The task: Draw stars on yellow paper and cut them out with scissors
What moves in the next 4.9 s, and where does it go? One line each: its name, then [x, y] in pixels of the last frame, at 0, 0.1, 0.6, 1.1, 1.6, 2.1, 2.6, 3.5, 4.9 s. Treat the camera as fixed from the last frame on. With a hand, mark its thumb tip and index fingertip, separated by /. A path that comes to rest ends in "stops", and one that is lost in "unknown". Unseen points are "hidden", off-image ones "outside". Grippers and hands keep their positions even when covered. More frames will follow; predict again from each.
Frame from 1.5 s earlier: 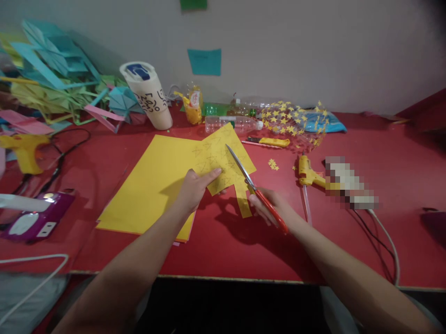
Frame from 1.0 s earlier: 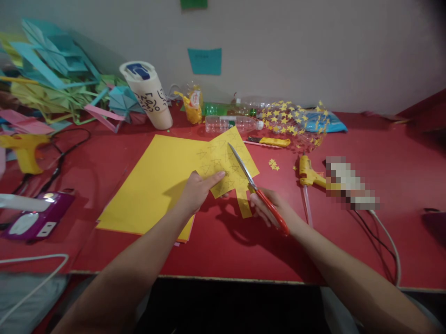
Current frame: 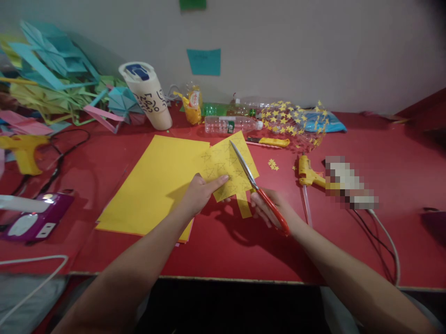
red-handled scissors: [256, 186] [256, 186] [257, 186] [257, 185] [266, 177] [253, 190] stops
yellow paper with drawn stars: [228, 167] [228, 167] [230, 172] [228, 174] [228, 167] [192, 146] [202, 146] [205, 148] [209, 153]
left hand: [232, 176]/[229, 181] [232, 176]/[229, 181] [233, 179]/[229, 181] [235, 182]/[232, 187] [236, 181]/[232, 191] [209, 156]/[209, 166] [217, 160]/[216, 170] [216, 162]/[216, 173] [219, 164]/[220, 179]
right hand: [243, 194]/[255, 206] [243, 193]/[255, 206] [243, 192]/[256, 204] [241, 192]/[255, 202] [249, 186]/[262, 197] [240, 203]/[260, 205] [241, 203]/[260, 206] stops

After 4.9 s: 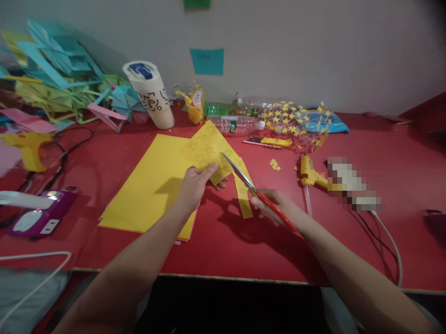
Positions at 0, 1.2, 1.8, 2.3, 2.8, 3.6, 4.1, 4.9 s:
yellow paper with drawn stars: [211, 152] [216, 157] [219, 159] [222, 163] [222, 164] [225, 167] [229, 171] [229, 171]
left hand: [221, 163]/[222, 178] [226, 167]/[226, 179] [220, 159]/[219, 164] [221, 163]/[223, 166] [221, 164]/[220, 171] [227, 167]/[226, 172] [233, 172]/[231, 178] [233, 174]/[228, 182]

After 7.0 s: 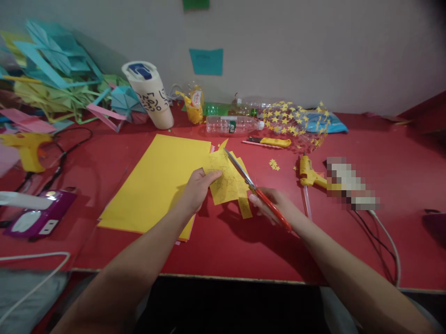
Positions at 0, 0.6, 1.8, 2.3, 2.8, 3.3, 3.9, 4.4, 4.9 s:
yellow paper with drawn stars: [224, 177] [223, 178] [210, 154] [204, 151] [205, 151] [205, 152] [207, 154] [209, 155] [210, 157]
left hand: [224, 171]/[227, 175] [229, 175]/[229, 175] [214, 163]/[207, 168] [210, 159]/[204, 164] [212, 161]/[208, 166] [210, 162]/[207, 167] [214, 164]/[210, 169] [217, 165]/[211, 169] [217, 165]/[214, 169]
right hand: [242, 197]/[259, 206] [244, 191]/[258, 203] [251, 197]/[261, 206] [242, 207]/[263, 208] stops

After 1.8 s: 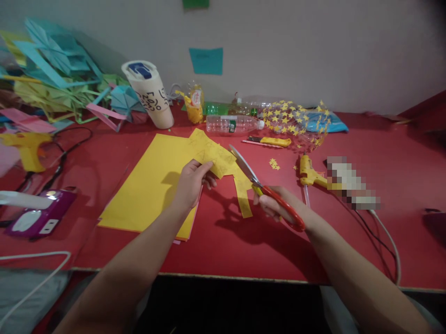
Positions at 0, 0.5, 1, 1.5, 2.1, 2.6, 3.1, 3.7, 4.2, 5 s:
red-handled scissors: [261, 185] [256, 192] [255, 192] stops
yellow paper with drawn stars: [210, 153] [204, 150] [205, 150] [205, 151] [207, 153] [209, 154] [210, 156] [211, 159] [214, 159] [219, 161]
left hand: [214, 162]/[208, 167] [210, 158]/[204, 164] [212, 161]/[208, 165] [210, 161]/[207, 166] [214, 163]/[210, 168] [217, 165]/[212, 169] [217, 164]/[214, 169] [219, 166]/[217, 172] [216, 162]/[211, 168] [219, 164]/[216, 174]
right hand: [251, 196]/[261, 205] [242, 206]/[263, 207] [243, 206]/[265, 207] [244, 201]/[261, 208] [243, 204]/[262, 209] [242, 201]/[259, 209] [243, 204]/[262, 209] [243, 204]/[260, 210] [243, 206]/[263, 210] [239, 202]/[257, 212]

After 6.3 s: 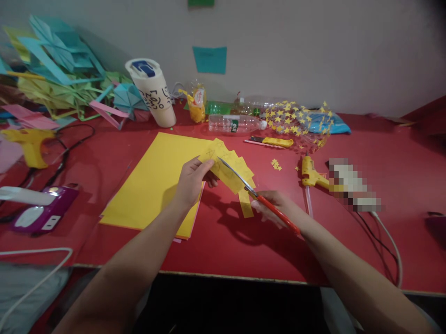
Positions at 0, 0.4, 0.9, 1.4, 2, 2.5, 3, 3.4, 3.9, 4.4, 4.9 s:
red-handled scissors: [255, 194] [254, 193] [255, 195] [255, 195] [255, 192] [255, 194] [255, 188] [277, 171] [284, 169] [280, 173] [275, 173]
yellow paper with drawn stars: [225, 164] [229, 165] [231, 165] [231, 170] [227, 173] [224, 182] [225, 183] [230, 187] [234, 183] [237, 187] [245, 200]
long yellow paper strip: [246, 204] [246, 204] [246, 204] [246, 204] [246, 204] [246, 204] [246, 204] [246, 204] [253, 211] [191, 241] [191, 241]
left hand: [217, 161]/[214, 167] [223, 162]/[219, 172] [224, 162]/[219, 173] [226, 168]/[221, 175] [220, 163]/[219, 170] [221, 166]/[220, 173] [222, 166]/[221, 175] [232, 178]/[235, 177] [245, 175]/[250, 170] [248, 172]/[241, 179] [260, 188]/[258, 191]
right hand: [242, 204]/[258, 211] [241, 205]/[259, 213] [241, 201]/[258, 212] [240, 201]/[257, 212] [242, 201]/[257, 209] [241, 204]/[260, 211] [241, 194]/[258, 206] [262, 172]/[272, 189] [271, 168]/[275, 183] [263, 172]/[276, 186] [257, 181]/[264, 186]

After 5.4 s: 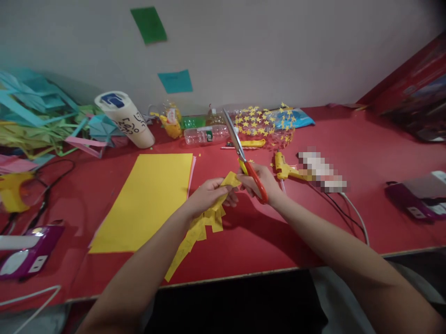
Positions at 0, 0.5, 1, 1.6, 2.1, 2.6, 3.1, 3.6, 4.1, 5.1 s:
red-handled scissors: [245, 162] [240, 183] [237, 188] [237, 189] [236, 189] [238, 189] [239, 188] [235, 188] stops
yellow paper with drawn stars: [225, 189] [199, 174] [200, 175] [201, 175] [200, 175] [199, 176] [199, 178] [206, 182] [212, 181] [210, 183]
left hand: [238, 187]/[234, 191] [205, 165]/[206, 167] [207, 168]/[208, 170] [207, 168]/[209, 171] [208, 167]/[209, 172] [207, 167]/[208, 171] [206, 164]/[209, 172] [206, 168]/[207, 172] stops
right hand: [229, 173]/[242, 178] [229, 196]/[247, 196] [229, 200]/[246, 203] [226, 198]/[246, 204] [227, 197]/[244, 205] [229, 198]/[245, 204] [229, 198]/[246, 203] [229, 196]/[239, 207] [229, 198]/[240, 208] [224, 200]/[241, 206]

